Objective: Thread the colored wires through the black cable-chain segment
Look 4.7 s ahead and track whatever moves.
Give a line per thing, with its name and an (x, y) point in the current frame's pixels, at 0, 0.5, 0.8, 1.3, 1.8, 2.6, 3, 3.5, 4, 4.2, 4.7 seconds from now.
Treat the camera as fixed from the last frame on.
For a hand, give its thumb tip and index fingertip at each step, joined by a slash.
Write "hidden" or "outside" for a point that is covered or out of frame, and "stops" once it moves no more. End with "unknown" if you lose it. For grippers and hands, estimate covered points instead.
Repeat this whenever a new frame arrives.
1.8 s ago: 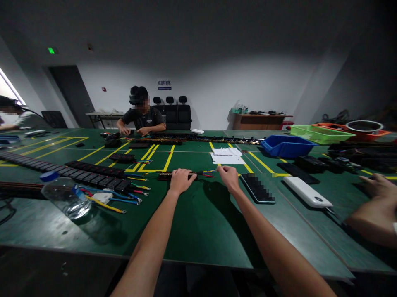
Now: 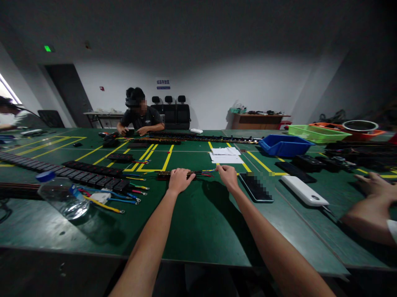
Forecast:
right hand: (218, 166)/(216, 172) (216, 170)/(217, 178) (217, 170)/(217, 178) (218, 168)/(216, 175) (220, 164)/(215, 172) (214, 171)/(217, 181) (217, 164)/(213, 169) (218, 167)/(216, 174) (219, 167)/(217, 174) (216, 170)/(216, 178) (214, 170)/(215, 177)

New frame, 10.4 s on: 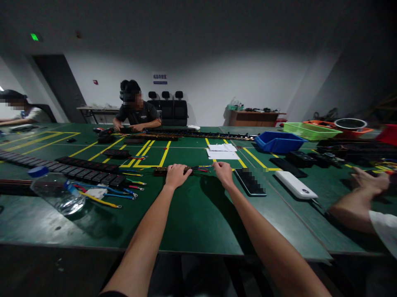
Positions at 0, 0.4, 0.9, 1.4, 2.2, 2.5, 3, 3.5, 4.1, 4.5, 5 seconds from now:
right hand: (215, 163)/(212, 168) (211, 168)/(212, 176) (215, 163)/(212, 168) (212, 169)/(212, 175) (213, 171)/(213, 177) (214, 163)/(212, 168) (214, 171)/(213, 176) (214, 163)/(213, 169) (214, 170)/(213, 176) (214, 163)/(212, 168) (213, 170)/(213, 177)

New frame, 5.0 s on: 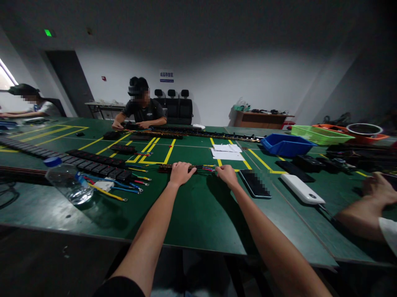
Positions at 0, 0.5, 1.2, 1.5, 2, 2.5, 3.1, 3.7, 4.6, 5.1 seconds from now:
right hand: (218, 169)/(217, 176) (220, 163)/(217, 166) (220, 162)/(217, 167) (219, 163)/(217, 170) (215, 164)/(214, 166) (218, 163)/(216, 167) (215, 164)/(215, 166) (214, 166)/(213, 169) (218, 164)/(217, 166) (217, 165)/(218, 168)

